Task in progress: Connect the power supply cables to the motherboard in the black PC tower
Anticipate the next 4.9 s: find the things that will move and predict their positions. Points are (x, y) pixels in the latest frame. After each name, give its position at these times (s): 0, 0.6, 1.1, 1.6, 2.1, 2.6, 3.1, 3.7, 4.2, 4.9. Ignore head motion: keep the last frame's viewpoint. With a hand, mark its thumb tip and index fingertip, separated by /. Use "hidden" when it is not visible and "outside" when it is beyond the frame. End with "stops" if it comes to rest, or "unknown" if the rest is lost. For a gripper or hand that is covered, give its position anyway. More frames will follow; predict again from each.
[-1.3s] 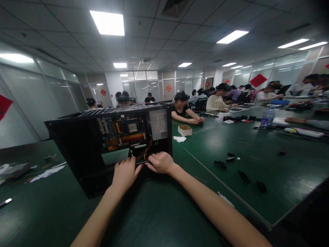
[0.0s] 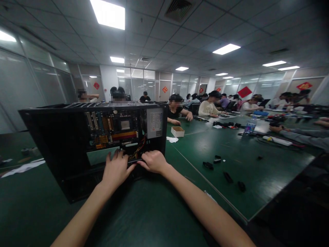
multicolored power cable bundle with connector: (136, 150) (136, 150) (136, 150) (135, 149) (131, 149) (123, 150) (107, 150) (124, 143) (137, 138) (135, 145)
left hand: (134, 163)/(128, 158) (131, 163)/(127, 162) (131, 164)/(127, 162) (131, 156)/(129, 165) (127, 151)/(129, 155) (117, 145)/(117, 144) (101, 137)/(103, 135) (128, 145)/(129, 137) (136, 138)/(137, 133) (133, 147)/(127, 158)
right hand: (138, 163)/(145, 160) (139, 153)/(144, 155) (136, 161)/(134, 161) (135, 143)/(134, 144) (133, 139)/(133, 143) (135, 149)/(134, 150) (129, 151)/(132, 155) (125, 134)/(129, 142) (141, 122)/(144, 132) (133, 132)/(139, 142)

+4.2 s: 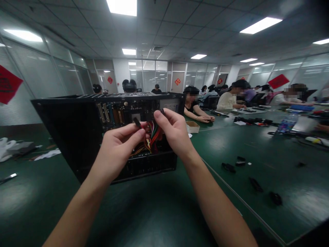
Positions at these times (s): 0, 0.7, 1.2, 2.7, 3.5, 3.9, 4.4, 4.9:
multicolored power cable bundle with connector: (150, 134) (147, 144) (146, 145) (149, 137) (149, 140) (143, 142) (138, 144) (140, 145)
left hand: (148, 133)/(149, 127) (144, 143)/(138, 155) (143, 145)/(137, 156) (145, 142)/(144, 151) (138, 137)/(138, 130) (136, 137)/(135, 128) (133, 136)/(132, 131) (132, 140)/(131, 138)
right hand: (154, 113)/(157, 126) (145, 125)/(152, 137) (140, 126)/(146, 138) (137, 137)/(143, 137) (140, 128)/(142, 133) (142, 121)/(139, 134) (139, 135)/(135, 132) (148, 141)/(148, 141)

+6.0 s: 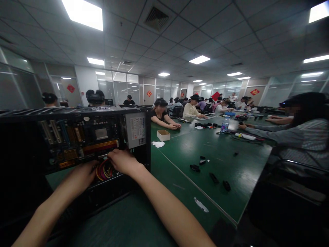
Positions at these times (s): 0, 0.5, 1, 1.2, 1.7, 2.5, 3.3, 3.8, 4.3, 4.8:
multicolored power cable bundle with connector: (104, 169) (104, 164) (103, 166) (99, 163) (101, 168) stops
left hand: (99, 168)/(103, 166) (92, 164)/(99, 162) unknown
right hand: (111, 160)/(109, 159) (112, 156)/(114, 155) (117, 153)/(115, 155) (116, 151)/(114, 150) (114, 158)/(110, 158) (114, 160)/(111, 160) (114, 162)/(111, 161) stops

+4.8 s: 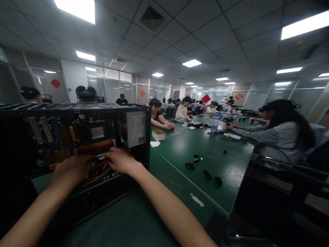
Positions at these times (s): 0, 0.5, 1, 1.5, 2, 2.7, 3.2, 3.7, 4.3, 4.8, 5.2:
left hand: (91, 161)/(96, 158) (93, 160)/(96, 158) (97, 161)/(99, 161) (103, 171)/(99, 176) (100, 171)/(95, 178) (102, 171)/(97, 178) (102, 171)/(98, 177) (100, 171)/(98, 175) (101, 170)/(99, 174) (102, 166)/(95, 176) (102, 165)/(94, 177)
right hand: (109, 162)/(105, 161) (108, 163)/(105, 160) (108, 158)/(103, 154) (111, 158)/(103, 155) (110, 159)/(105, 158) (111, 158)/(110, 159) stops

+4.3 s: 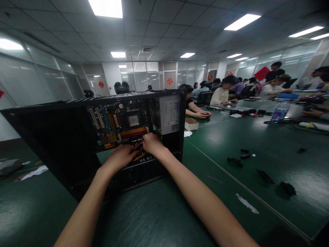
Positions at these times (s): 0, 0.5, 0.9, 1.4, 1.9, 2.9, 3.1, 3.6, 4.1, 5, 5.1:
left hand: (138, 151)/(136, 155) (138, 148)/(134, 155) (138, 147)/(133, 156) (132, 144)/(133, 143) (132, 144)/(133, 144) (131, 146)/(131, 146) (132, 146)/(132, 147) (132, 146)/(131, 148) (132, 143)/(131, 147) stops

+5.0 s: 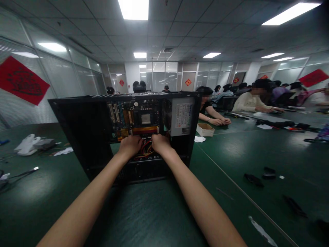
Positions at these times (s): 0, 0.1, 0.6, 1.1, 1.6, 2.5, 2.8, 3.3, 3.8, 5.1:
left hand: (143, 139)/(140, 143) (143, 139)/(140, 143) (143, 140)/(140, 142) (140, 151)/(138, 153) (139, 160)/(139, 156) (141, 165)/(140, 157) (140, 165)/(140, 157) (131, 166)/(133, 156) (122, 172)/(123, 168) (123, 175)/(117, 171)
right hand: (154, 141)/(153, 142) (154, 141)/(153, 142) (148, 143)/(150, 146) (153, 165)/(160, 156) (153, 164)/(162, 158) (154, 161)/(167, 158) (154, 161)/(167, 158) (162, 164)/(163, 159) (159, 165)/(165, 160) (158, 166)/(166, 159)

